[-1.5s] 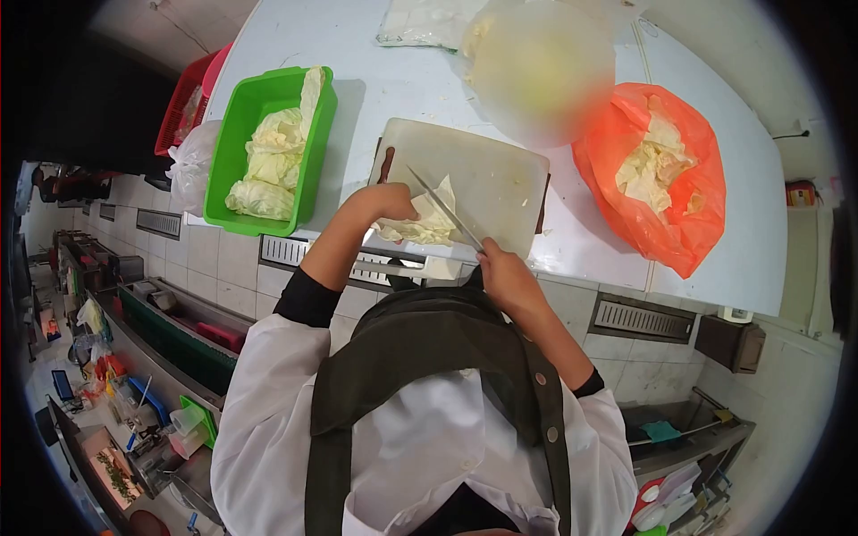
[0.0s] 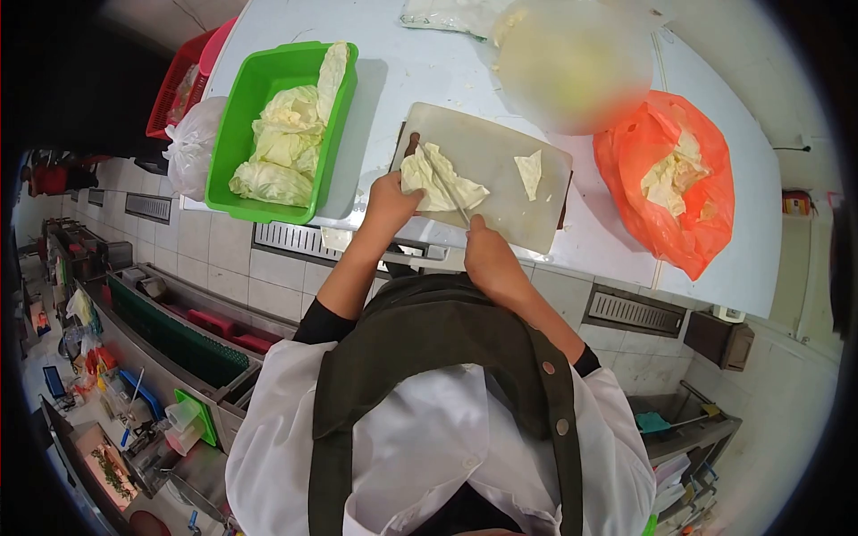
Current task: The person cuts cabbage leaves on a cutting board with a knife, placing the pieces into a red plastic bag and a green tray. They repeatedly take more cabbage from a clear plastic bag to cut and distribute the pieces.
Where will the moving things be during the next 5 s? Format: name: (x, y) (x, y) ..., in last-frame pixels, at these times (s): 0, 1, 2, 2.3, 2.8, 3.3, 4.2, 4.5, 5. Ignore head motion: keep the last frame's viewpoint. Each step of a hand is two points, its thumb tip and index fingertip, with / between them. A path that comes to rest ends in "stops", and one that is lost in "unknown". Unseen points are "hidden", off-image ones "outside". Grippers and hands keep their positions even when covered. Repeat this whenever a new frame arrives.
blue-handled kitchen knife: (453, 198) (564, 225) (643, 262) (705, 331) (717, 217) (783, 290) (726, 261) (685, 244) (602, 214)
red plastic bag: (668, 180) (668, 180) (668, 180) (668, 180) (670, 173) (693, 192) (685, 198) stops
ragged cabbage leaf: (437, 181) (452, 178) (589, 205) (722, 192) hidden hidden hidden hidden hidden
left hand: (423, 192)/(419, 186) (430, 179)/(419, 176) (570, 229)/(590, 194) (706, 204)/(734, 164) (705, 123)/(697, 118) (717, 124)/(711, 114) (609, 106)/(612, 92) (259, 134)/(250, 124) (268, 153)/(269, 127)
right hand: (473, 236)/(476, 237) (558, 235)/(555, 239) (626, 291)/(624, 292) (680, 337)/(684, 334) (703, 232)/(718, 233) (781, 279)/(780, 282) (751, 317)/(755, 308) (652, 270)/(676, 234) (577, 251)/(602, 203)

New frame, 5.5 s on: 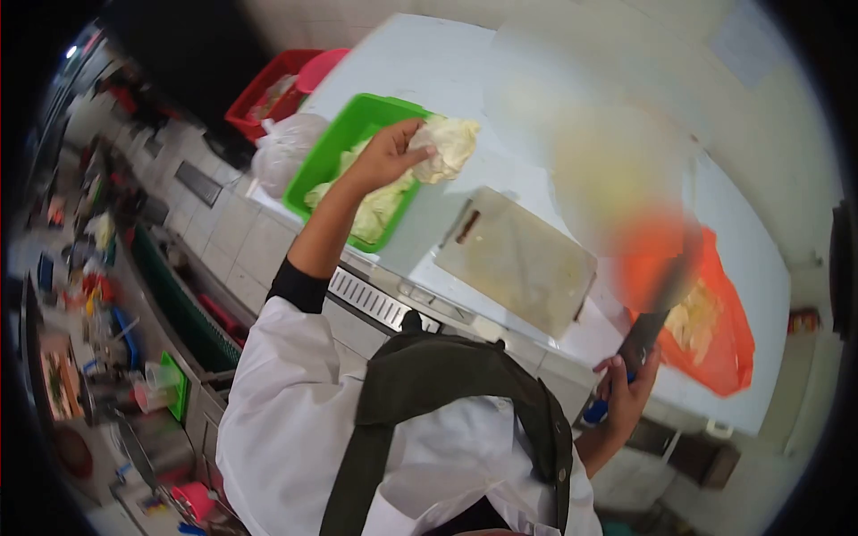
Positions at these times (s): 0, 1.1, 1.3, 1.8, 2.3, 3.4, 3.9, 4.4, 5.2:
blue-handled kitchen knife: (646, 328) (545, 293) (529, 288) (527, 286) (608, 311) (651, 375) (623, 356) (580, 325) (525, 308)
small round cabbage leaf: (445, 147) (509, 267) (510, 270) (509, 271) (591, 299) hidden hidden hidden hidden
long cabbage leaf: (426, 139) (426, 139) (426, 139) (426, 139) (426, 139) (407, 137) (509, 258) (518, 235) (520, 247)
left hand: (435, 159)/(439, 141) (495, 257)/(498, 249) (499, 265)/(499, 256) (499, 261)/(500, 253) (583, 289)/(597, 270) (397, 113)/(392, 114) (523, 229)/(520, 227) (503, 253)/(497, 226) (505, 278)/(505, 267)
right hand: (616, 355)/(642, 331) (543, 324)/(547, 324) (531, 319)/(535, 322) (537, 325)/(536, 323) (597, 335)/(592, 336) (627, 380)/(619, 378) (599, 373)/(596, 369) (568, 350)/(566, 357) (526, 347)/(532, 349)

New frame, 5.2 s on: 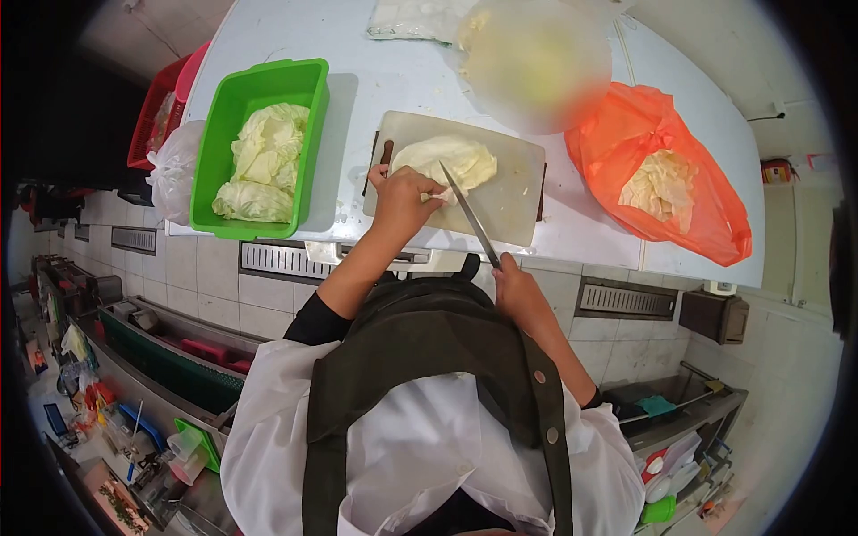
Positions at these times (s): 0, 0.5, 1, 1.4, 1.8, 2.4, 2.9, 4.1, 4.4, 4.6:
blue-handled kitchen knife: (477, 228) (473, 246) (478, 255) (473, 237) (468, 224) (444, 177) (466, 195) (533, 207) (600, 237) (618, 244)
long cabbage leaf: (448, 163) (445, 185) (455, 192) (456, 169) (439, 163) (426, 169) (443, 178) (443, 157) (455, 164) (455, 164)
cut half of a cabbage leaf: hidden hidden hidden hidden hidden (462, 154) (548, 191) (548, 191) (548, 191) (554, 201)
left hand: (443, 203)/(439, 191) (443, 214)/(443, 211) (454, 215)/(455, 215) (446, 209)/(447, 205) (431, 210)/(426, 195) (399, 216)/(405, 208) (405, 194)/(415, 193) (405, 163)/(422, 158) (519, 199)/(533, 180) (551, 201)/(550, 183)
right hand: (494, 271)/(502, 270) (484, 281)/(490, 275) (487, 290)/(496, 289) (486, 282)/(492, 277) (482, 266)/(487, 268) (462, 207)/(464, 205) (485, 234)/(486, 235) (528, 216)/(526, 219) (594, 245)/(586, 245) (608, 261)/(599, 262)

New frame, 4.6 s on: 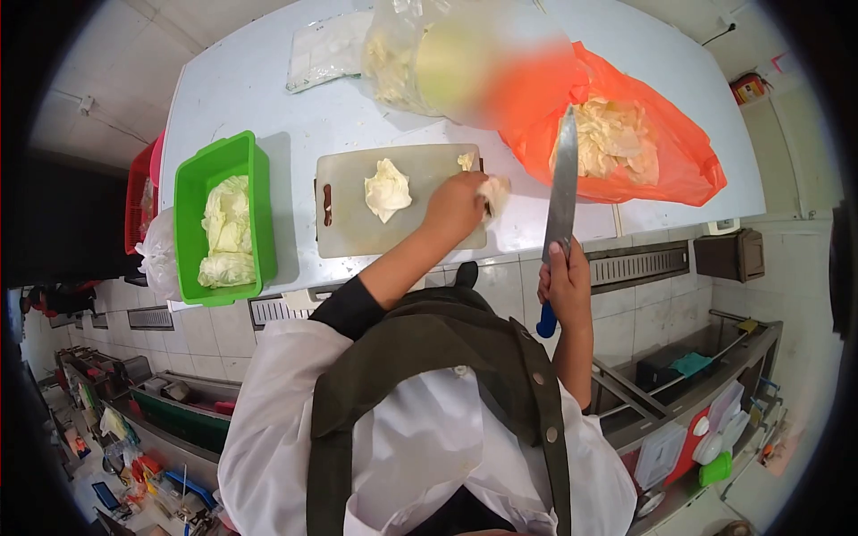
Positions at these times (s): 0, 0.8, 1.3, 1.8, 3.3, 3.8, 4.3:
blue-handled kitchen knife: (559, 221) (362, 236) (361, 243) (362, 218) (678, 287) (535, 204) (502, 242)
cut half of a cabbage leaf: (492, 194) (359, 228) (357, 229) (332, 259) hidden hidden hidden
broad cabbage leaf: hidden (228, 209) (228, 209) (228, 209) (228, 209) (228, 209) (199, 224)
left hand: (484, 197)/(479, 179) (337, 231)/(329, 230) (324, 233)/(321, 232) (312, 249)/(304, 236) (623, 103)/(609, 76) (209, 214)/(195, 198) (179, 205)/(176, 192)
right hand: (551, 242)/(545, 245) (386, 261)/(395, 262) (389, 268)/(392, 266) (381, 244)/(388, 243) (666, 303)/(659, 302) (536, 251)/(529, 251) (499, 279)/(495, 282)

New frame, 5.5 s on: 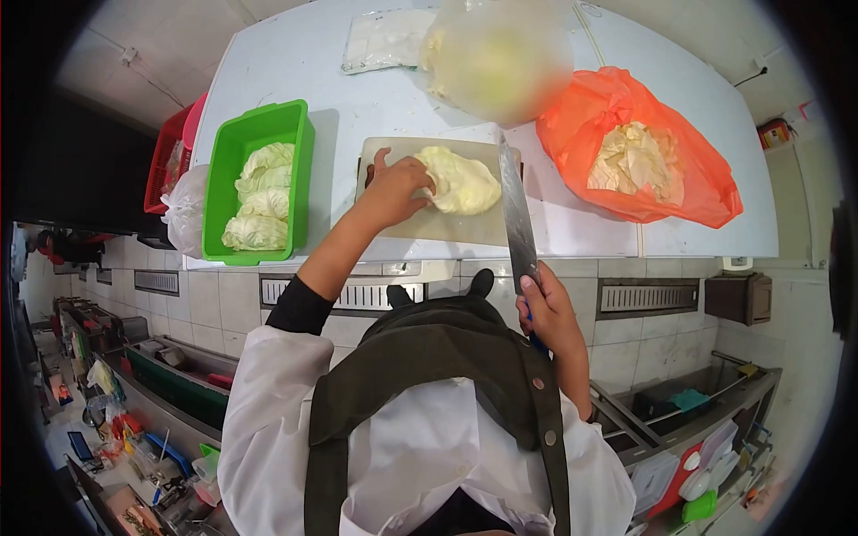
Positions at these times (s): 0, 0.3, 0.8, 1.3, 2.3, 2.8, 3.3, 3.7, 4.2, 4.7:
blue-handled kitchen knife: (521, 241) (475, 238) (460, 240) (457, 242) (435, 205) (463, 181) (427, 206) (411, 196) (535, 191) (560, 206)
broad cabbage leaf: (459, 181) (421, 179) (422, 180) (425, 189) (420, 181) (403, 198) (418, 193) (418, 194) (426, 176) (426, 176)
cut half of a cabbage leaf: hidden hidden hidden hidden hidden (464, 155) (482, 169) (482, 169) (486, 167) (491, 164)
left hand: (422, 205)/(432, 193) (437, 221)/(434, 208) (429, 222)/(424, 218) (434, 235)/(434, 233) (413, 231)/(414, 220) (375, 236)/(383, 231) (381, 221)/(388, 220) (371, 218)/(381, 218) (496, 207)/(503, 190) (507, 200)/(509, 183)
right hand: (522, 279)/(517, 279) (489, 277)/(494, 279) (480, 284)/(487, 282) (481, 286)/(485, 282) (455, 241)/(457, 240) (465, 199)/(467, 198) (450, 235)/(456, 238) (431, 222)/(437, 223) (526, 200)/(525, 207) (554, 230)/(551, 234)

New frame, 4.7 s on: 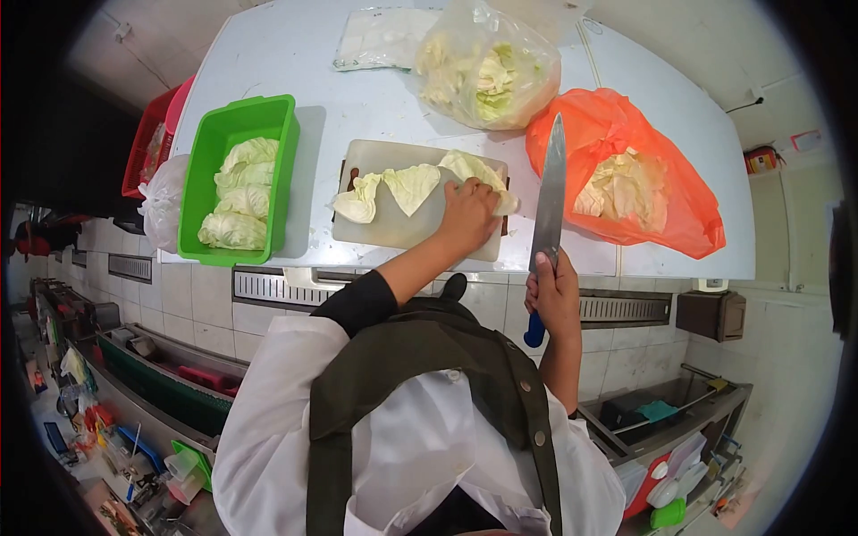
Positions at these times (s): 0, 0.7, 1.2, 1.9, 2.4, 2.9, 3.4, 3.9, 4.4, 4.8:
blue-handled kitchen knife: (547, 230) (477, 244) (493, 217) (470, 234) (463, 222) (552, 237) (558, 243) (532, 234) (519, 233) (543, 234)
broad cabbage leaf: (410, 186) (410, 186) (410, 186) (410, 186) (410, 186) (410, 186) (422, 185) (422, 175) (357, 192) (378, 175)
cut half of a cabbage leaf: (479, 178) (446, 232) (436, 233) (465, 224) (461, 224) (488, 216) hidden hidden hidden hidden
left hand: (491, 217)/(495, 199) (406, 243)/(424, 240) (397, 245)/(414, 244) (423, 224)/(439, 224) (417, 233)/(431, 229) (473, 243)/(475, 224) (419, 208)/(414, 184) (397, 178)/(395, 172) (357, 225)/(347, 203) (388, 198)/(384, 180)
right hand: (539, 254)/(534, 257) (490, 278)/(494, 278) (498, 246)/(501, 247) (484, 275)/(488, 278) (473, 255)/(476, 257) (543, 245)/(539, 248) (549, 262)/(544, 264) (526, 255)/(521, 259) (515, 255)/(510, 258) (539, 262)/(535, 267)

